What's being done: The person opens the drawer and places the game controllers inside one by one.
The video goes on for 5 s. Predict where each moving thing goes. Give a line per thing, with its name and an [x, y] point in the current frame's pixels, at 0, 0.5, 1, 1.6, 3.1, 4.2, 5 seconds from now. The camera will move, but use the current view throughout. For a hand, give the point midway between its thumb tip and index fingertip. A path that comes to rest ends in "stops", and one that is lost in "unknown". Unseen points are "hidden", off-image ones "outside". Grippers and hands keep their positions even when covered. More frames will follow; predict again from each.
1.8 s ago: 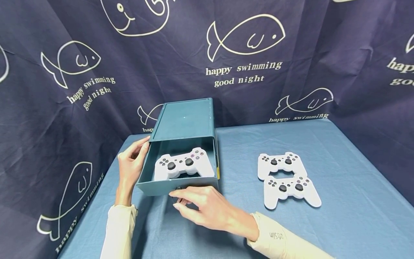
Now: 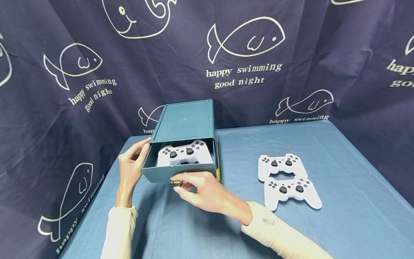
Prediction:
teal drawer with loop handle: [179, 173] [180, 169] [180, 165] [181, 161] [182, 153] [183, 149] [183, 149]
right hand: [177, 187] [177, 182] [178, 178] [178, 173] [181, 163] [182, 158] [184, 162]

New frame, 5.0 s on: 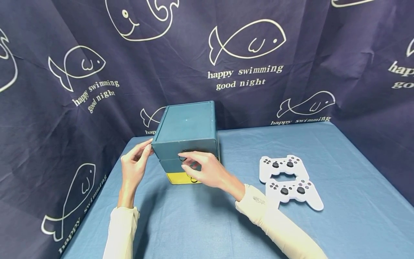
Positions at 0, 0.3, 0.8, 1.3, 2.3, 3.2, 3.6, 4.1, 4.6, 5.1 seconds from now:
teal drawer with loop handle: [188, 165] [188, 165] [188, 165] [188, 165] [188, 164] [188, 165] [188, 166] [189, 170] [188, 174] [188, 177]
right hand: [185, 163] [189, 169] [195, 175] [193, 175] [190, 174] [190, 175] [190, 176] [189, 180] [188, 185] [187, 189]

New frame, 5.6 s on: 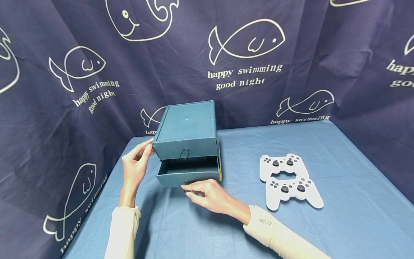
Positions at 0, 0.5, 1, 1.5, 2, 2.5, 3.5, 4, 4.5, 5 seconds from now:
teal drawer with loop handle: [188, 179] [189, 182] [188, 185] [188, 189] [188, 191] [188, 194] [188, 197] stops
right hand: [188, 192] [189, 196] [189, 199] [189, 203] [188, 206] [189, 209] [188, 214] [188, 214] [188, 216] [196, 215]

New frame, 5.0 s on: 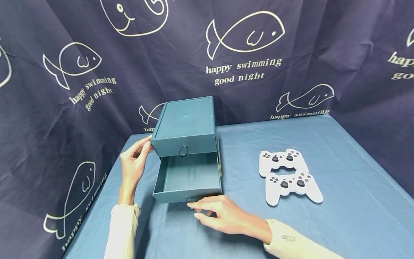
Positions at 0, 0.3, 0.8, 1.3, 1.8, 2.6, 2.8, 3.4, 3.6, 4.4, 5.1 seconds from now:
right hand: [196, 212] [205, 213] [228, 207] [258, 191] [288, 173] [307, 156] [307, 155] [306, 157] [304, 158] [301, 160] [300, 160]

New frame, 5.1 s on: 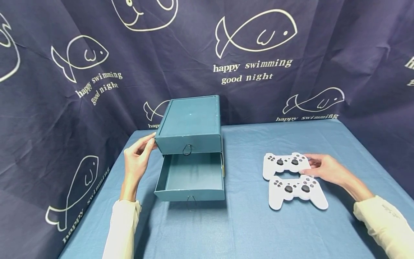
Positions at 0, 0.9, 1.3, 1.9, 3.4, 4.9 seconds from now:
white game controller: [287, 162] [287, 161] [287, 160] [289, 156] [279, 157] [255, 162]
right hand: [306, 164] [307, 162] [306, 161] [310, 159] [302, 160] [279, 163]

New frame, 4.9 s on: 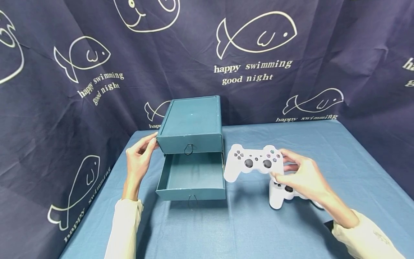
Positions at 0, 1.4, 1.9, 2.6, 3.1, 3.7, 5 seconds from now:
white game controller: [256, 161] [223, 164] [217, 164] [210, 168] [206, 169] [203, 168] [193, 177]
right hand: [279, 162] [247, 165] [242, 165] [235, 169] [231, 167] [226, 165] [219, 165]

